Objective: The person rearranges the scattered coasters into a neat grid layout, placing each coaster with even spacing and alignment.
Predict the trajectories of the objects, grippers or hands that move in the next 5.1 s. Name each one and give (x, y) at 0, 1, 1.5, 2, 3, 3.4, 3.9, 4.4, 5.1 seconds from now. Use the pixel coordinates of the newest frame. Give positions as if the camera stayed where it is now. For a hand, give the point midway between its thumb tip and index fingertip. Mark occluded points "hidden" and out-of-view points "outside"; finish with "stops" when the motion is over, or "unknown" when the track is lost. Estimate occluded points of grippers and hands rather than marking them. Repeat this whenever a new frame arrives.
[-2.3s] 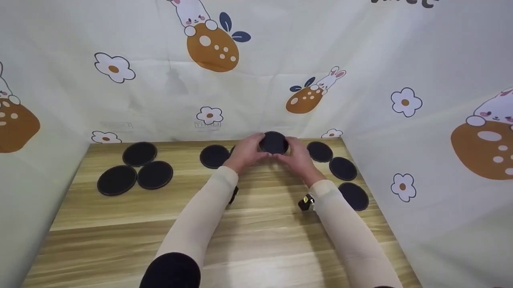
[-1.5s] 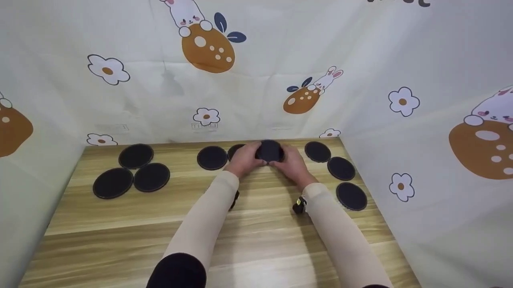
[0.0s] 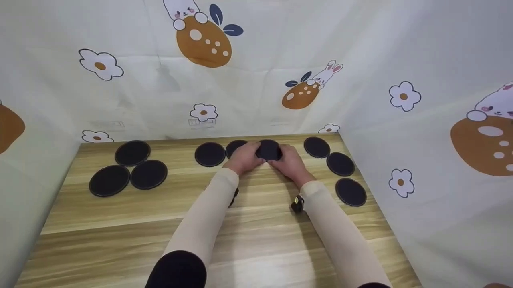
left hand: (260, 154) (259, 154) (251, 163) (236, 174) (229, 182) (222, 187) (215, 190) (200, 186) (151, 176)
right hand: (270, 157) (271, 156) (269, 166) (268, 175) (270, 173) (268, 167) stops

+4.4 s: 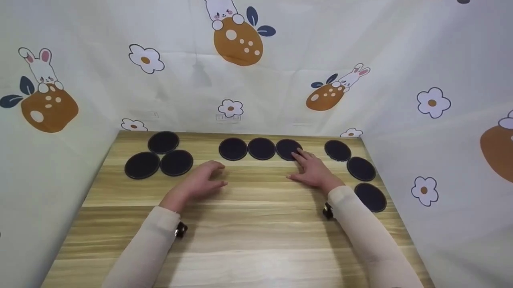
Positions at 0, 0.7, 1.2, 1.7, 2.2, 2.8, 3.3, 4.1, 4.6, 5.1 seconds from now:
black round coaster: (176, 162) (176, 162) (176, 162) (176, 162) (178, 162) (180, 162) (193, 162) (217, 168) (228, 171) (233, 172)
left hand: (222, 177) (178, 164) (176, 165) (176, 165) (176, 164) (179, 165) (192, 166) (216, 172) (227, 175) (233, 175)

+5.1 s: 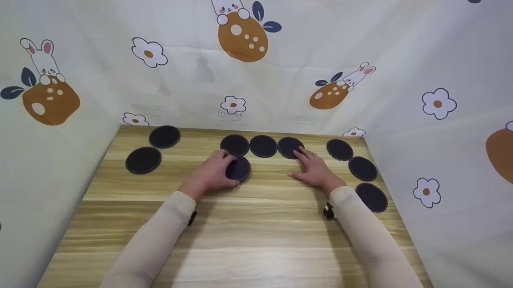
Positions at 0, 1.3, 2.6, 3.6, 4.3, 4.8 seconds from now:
left hand: (234, 172) (234, 174) (214, 169) (153, 155) (146, 157) (148, 159)

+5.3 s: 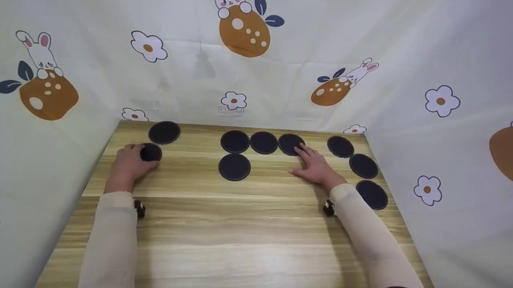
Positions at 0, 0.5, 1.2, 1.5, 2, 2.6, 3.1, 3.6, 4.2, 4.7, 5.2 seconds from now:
black round coaster: (145, 155) (148, 155) (175, 148) (191, 148) (216, 152) (234, 155) (248, 157) (257, 158) (265, 159) (265, 161) (265, 164)
left hand: (148, 157) (152, 157) (177, 151) (193, 151) (218, 155) (236, 158) (249, 161) (259, 162) (266, 162) (266, 164) (267, 167)

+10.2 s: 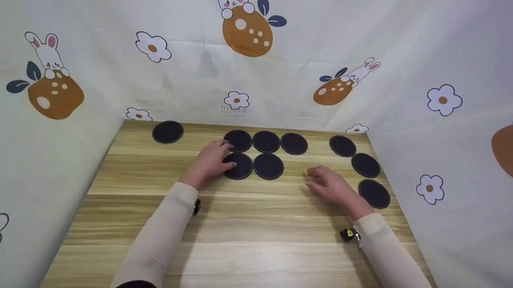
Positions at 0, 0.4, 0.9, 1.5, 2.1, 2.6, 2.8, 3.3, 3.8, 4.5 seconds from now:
black round coaster: (374, 194) (374, 194) (374, 194) (374, 194) (374, 194) (373, 193) (373, 192) (372, 192) (364, 190) (328, 174)
right hand: (304, 180) (303, 182) (303, 183) (322, 179) (363, 187) (365, 192) (365, 193) (364, 192) (356, 189) (321, 176)

